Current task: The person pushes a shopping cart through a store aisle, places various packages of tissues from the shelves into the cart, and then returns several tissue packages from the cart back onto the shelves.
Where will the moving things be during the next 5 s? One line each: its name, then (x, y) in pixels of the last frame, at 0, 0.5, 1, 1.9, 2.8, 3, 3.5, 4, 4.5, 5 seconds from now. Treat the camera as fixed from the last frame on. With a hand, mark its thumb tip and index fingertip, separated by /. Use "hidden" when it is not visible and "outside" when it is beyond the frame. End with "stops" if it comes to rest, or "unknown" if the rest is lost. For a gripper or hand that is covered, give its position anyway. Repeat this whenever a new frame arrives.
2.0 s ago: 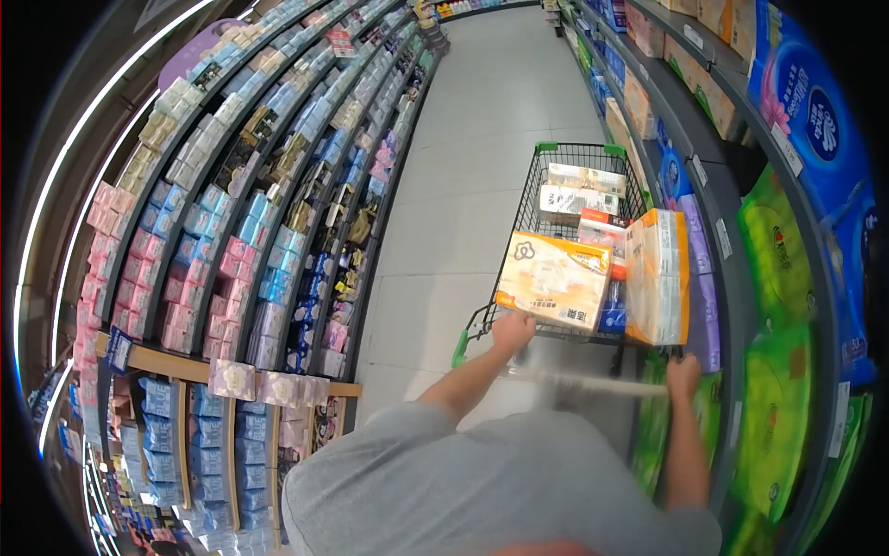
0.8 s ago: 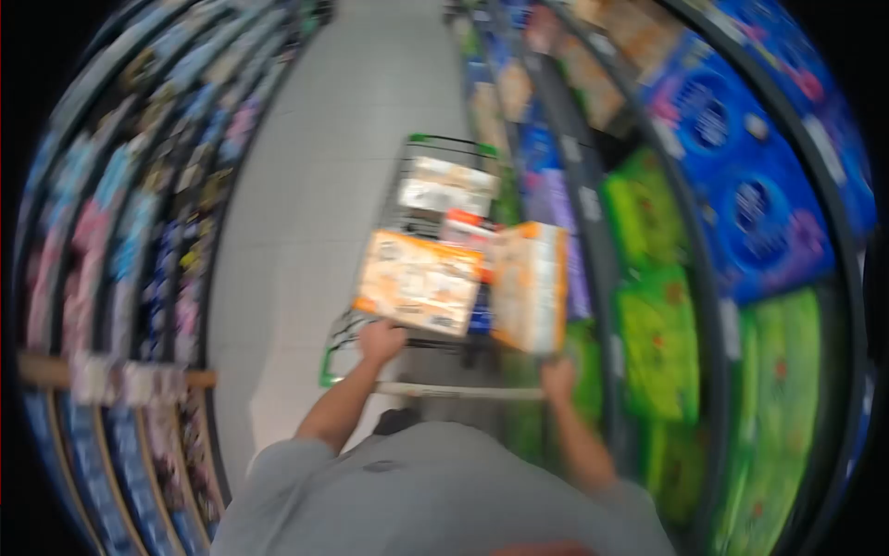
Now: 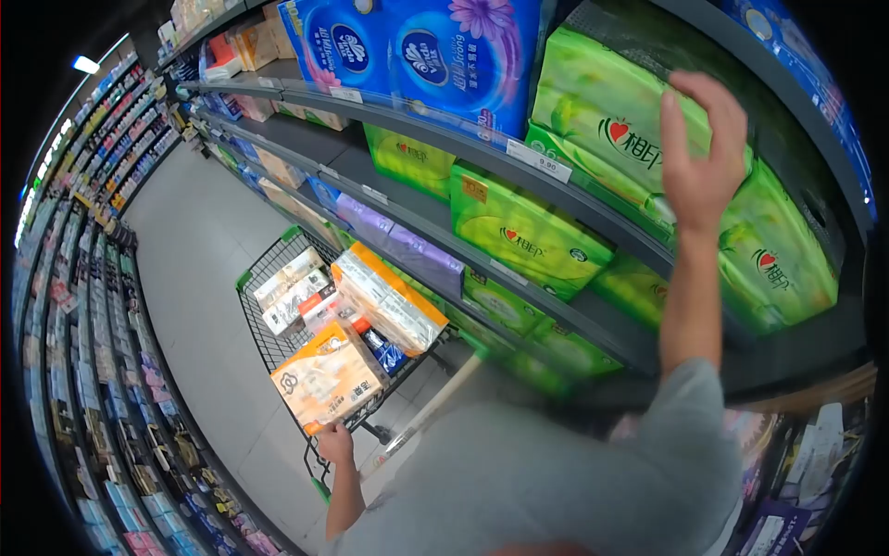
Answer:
shopping cart with green trim: (342, 347) (338, 344) (340, 346) (333, 370) (334, 373) (336, 369) (360, 382) (346, 380) (344, 377) (339, 391)
green tissue multipack: (632, 128) (637, 127) (647, 132) (460, 338) (329, 359) (336, 389) stops
green tissue multipack: (771, 250) (771, 250) (771, 250) (771, 250) (771, 250) (771, 250) (771, 250) (779, 365) (797, 379) (686, 438)
left hand: (337, 426)/(338, 427) (338, 424)/(339, 425) (343, 425)/(343, 425) (343, 426)/(344, 425) (344, 427)/(346, 427) (348, 426)/(346, 430) (355, 448)/(354, 449) (354, 454)/(351, 455) (355, 458)/(354, 457) unknown
right hand: (671, 98)/(679, 82) (680, 55)/(686, 46) (734, 52)/(740, 54) (410, 113)/(433, 111) (390, 369)/(390, 361) (404, 337)/(402, 332) (850, 357)/(856, 346) (863, 296)/(859, 296) unknown

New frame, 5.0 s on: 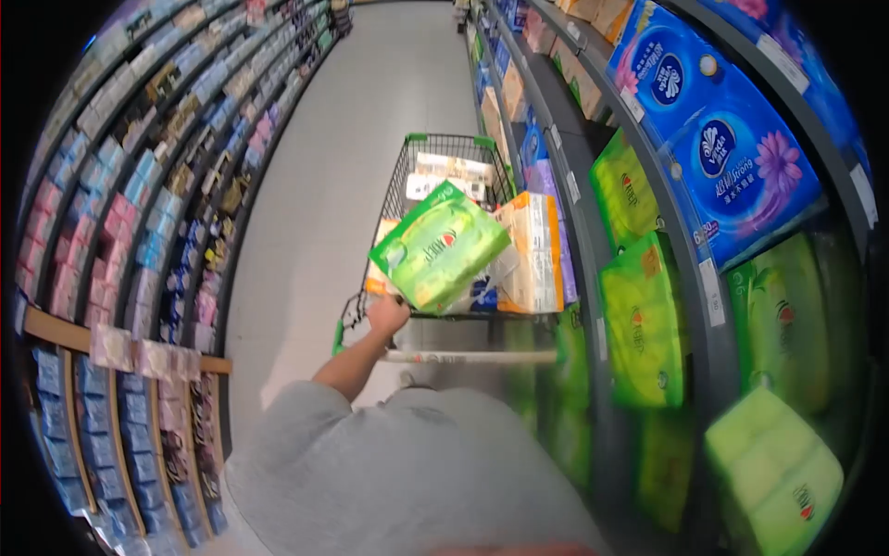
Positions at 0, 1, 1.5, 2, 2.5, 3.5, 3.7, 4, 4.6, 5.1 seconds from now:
shopping cart with green trim: (448, 249) (423, 257) (420, 257) (429, 258) (440, 258) (427, 239) (424, 233) (426, 222) (439, 213) (445, 200)
green tissue multipack: (440, 247) (440, 247) (440, 247) (440, 247) (440, 247) (418, 239) (417, 233) (419, 227) (416, 222) (415, 209)
green tissue multipack: (713, 415) (481, 227) (441, 157) (418, 190) (418, 190) (413, 171) (410, 168) (414, 160) (429, 155) (433, 144)
orange and cream tissue multipack: (531, 253) (531, 253) (531, 253) (531, 253) (531, 253) (514, 247) (511, 240) (510, 234) (506, 230) (506, 216)

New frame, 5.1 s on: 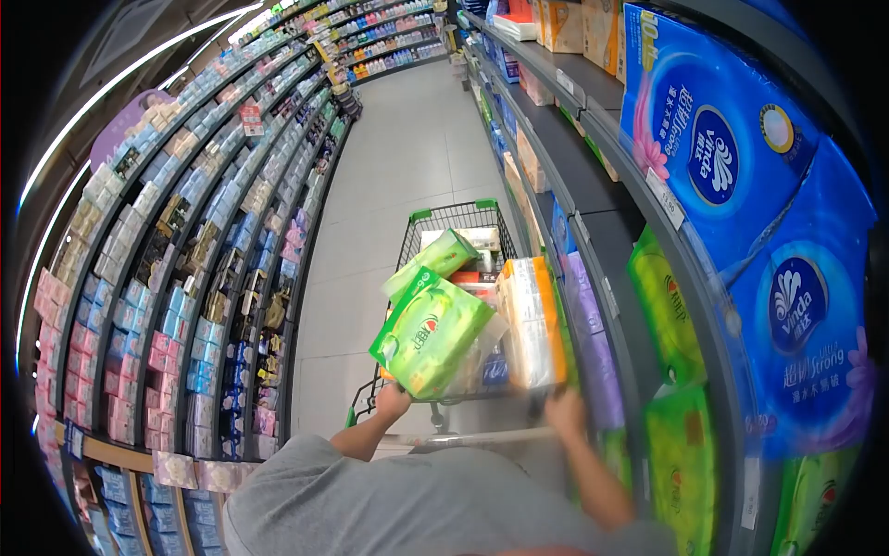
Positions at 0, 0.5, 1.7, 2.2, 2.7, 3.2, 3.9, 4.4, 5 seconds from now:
shopping cart with green trim: (458, 322) (458, 315) (432, 247) (432, 232) (439, 218) (452, 212) (463, 220) (463, 209) (466, 208)
green tissue multipack: (432, 332) (430, 324) (418, 238) (418, 220) (424, 207) (435, 203) stops
green tissue multipack: (429, 261) (430, 256) (425, 199) (426, 185) (422, 181) (435, 175) (445, 176) stops
orange and cream tissue multipack: (532, 322) (529, 317) (500, 232) (494, 212) (496, 199) (507, 195) (507, 194) (507, 185) (520, 77)
left hand: (409, 390)/(402, 392) (405, 385)/(399, 390) (403, 291)/(401, 296) (401, 268)/(400, 273) (406, 253)/(404, 259) (415, 248)/(412, 255) (419, 250)/(414, 255) stops
right hand: (551, 399)/(563, 400) (548, 392)/(561, 393) (526, 292)/(538, 297) (520, 268)/(532, 273) (524, 249)/(534, 254) (534, 243)/(541, 245) (503, 213)/(535, 199) (505, 200)/(529, 191) (515, 107)/(544, 86)

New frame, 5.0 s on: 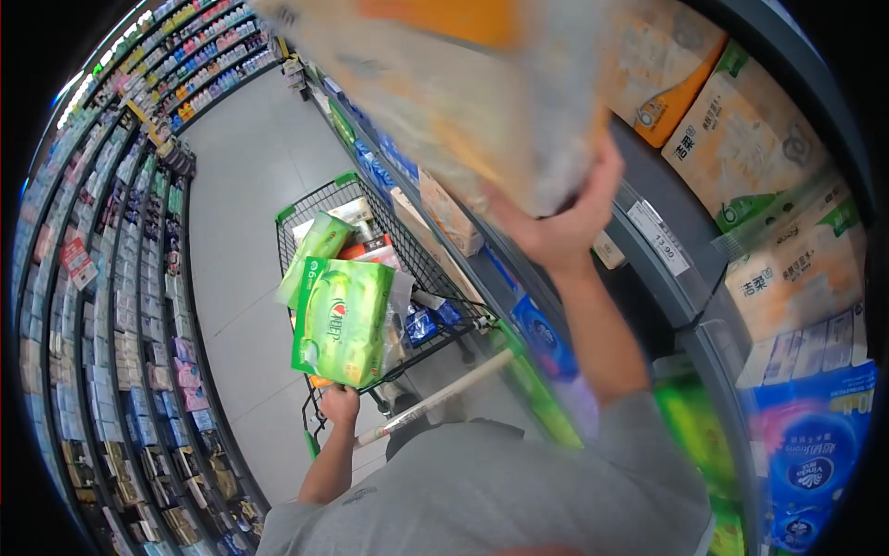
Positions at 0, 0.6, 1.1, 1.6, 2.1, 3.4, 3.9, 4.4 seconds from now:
shopping cart with green trim: (372, 299) (372, 300) (373, 303) (368, 306) (367, 304) (355, 315) (367, 309) (365, 307)
orange and cream tissue multipack: (465, 90) (486, 83) (623, 61) (613, 68) (615, 61) (553, 92) stops
right hand: (489, 185)/(565, 120) (577, 108)/(658, 70) (629, 109)/(699, 118) (647, 124)/(699, 119) (606, 111)/(646, 97) (444, 334)/(447, 318) (450, 347)/(451, 337) (447, 348)/(449, 339)

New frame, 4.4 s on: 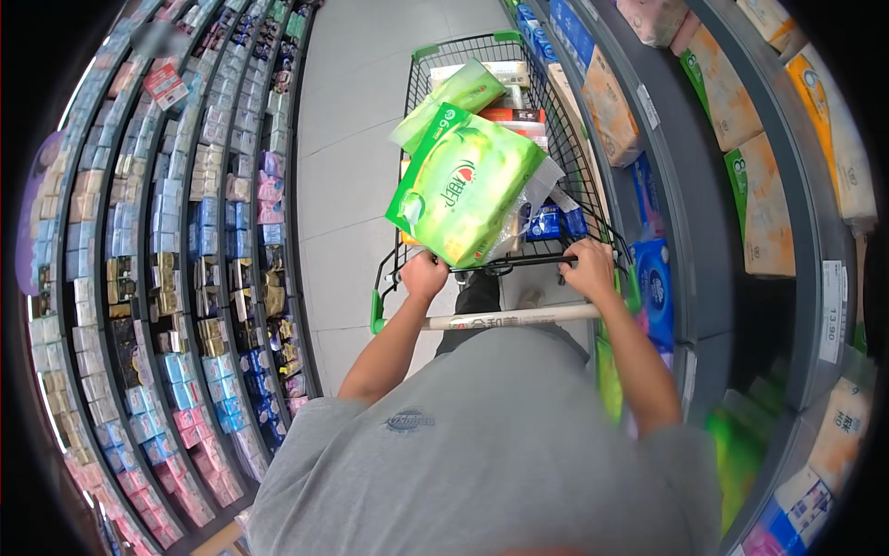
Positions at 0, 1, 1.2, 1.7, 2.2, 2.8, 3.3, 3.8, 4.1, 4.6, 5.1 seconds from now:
shopping cart with green trim: (493, 181) (469, 186) (471, 183) (474, 180) (468, 192) (461, 229) (462, 260) (470, 281) (481, 298) (495, 337) (507, 377)
green tissue multipack: (465, 185) (463, 184) (464, 182) (464, 180) (465, 185) (466, 225) (468, 255) (468, 274) (465, 290) (472, 335) (480, 377)
green tissue multipack: (447, 97) (447, 105) (446, 105) (447, 103) (452, 108) (453, 138) (457, 160) (457, 179) (456, 193) (455, 241) (463, 289)
left hand: (440, 255)/(435, 261) (438, 257)/(436, 261) (438, 257)/(436, 262) (441, 255)/(437, 259) (444, 265)/(443, 262) (438, 305)/(435, 307) (434, 331)/(433, 330) (435, 348)/(432, 344) (436, 361)/(434, 354) (445, 404)/(442, 399) (459, 437)/(453, 436)
right hand: (564, 265)/(569, 256) (565, 264)/(565, 252) (565, 264)/(565, 251) (563, 263)/(563, 251) (564, 274)/(563, 262) (566, 316)/(566, 300) (561, 347)/(562, 333) (560, 370)/(559, 355) (558, 384)/(557, 369) (567, 413)/(567, 401) (578, 439)/(576, 430)

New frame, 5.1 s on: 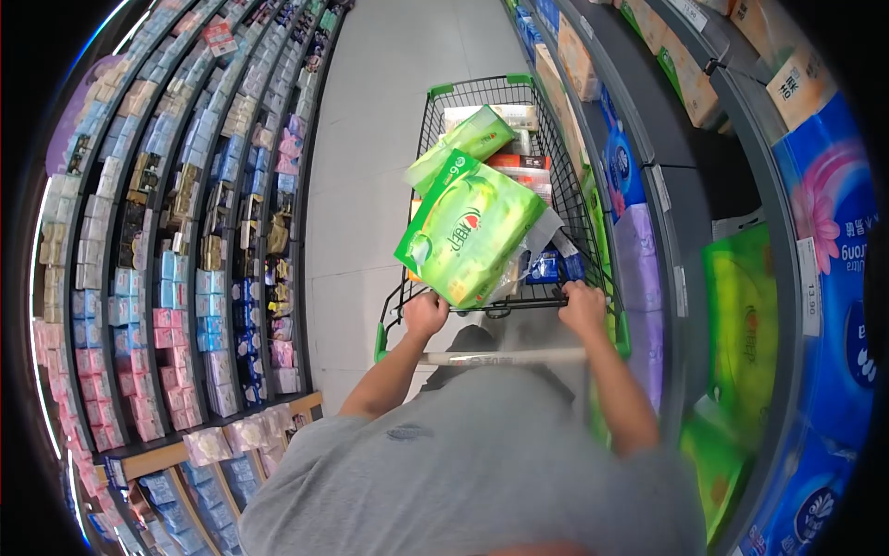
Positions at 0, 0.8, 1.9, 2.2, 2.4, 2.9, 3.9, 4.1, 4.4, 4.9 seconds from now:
shopping cart with green trim: (495, 222) (497, 251) (495, 313) (497, 324) (511, 331) (516, 327) (529, 328) (530, 331) (526, 325) (526, 325)
green tissue multipack: (469, 228) (481, 261) (462, 353) (471, 449) (486, 519) outside hidden hidden hidden outside
green tissue multipack: (460, 145) (465, 174) (472, 232) (478, 248) (482, 251) (486, 253) stops
left hand: (445, 296)/(439, 303) (455, 327)/(450, 333) (472, 373)/(466, 375) (471, 382)/(469, 379) (471, 384)/(469, 381) (472, 384)/(469, 379) stops
right hand: (570, 303)/(567, 293) (524, 302)/(524, 304) (500, 351)/(491, 345) (516, 410)/(500, 390) (570, 503)/(556, 477) outside unknown

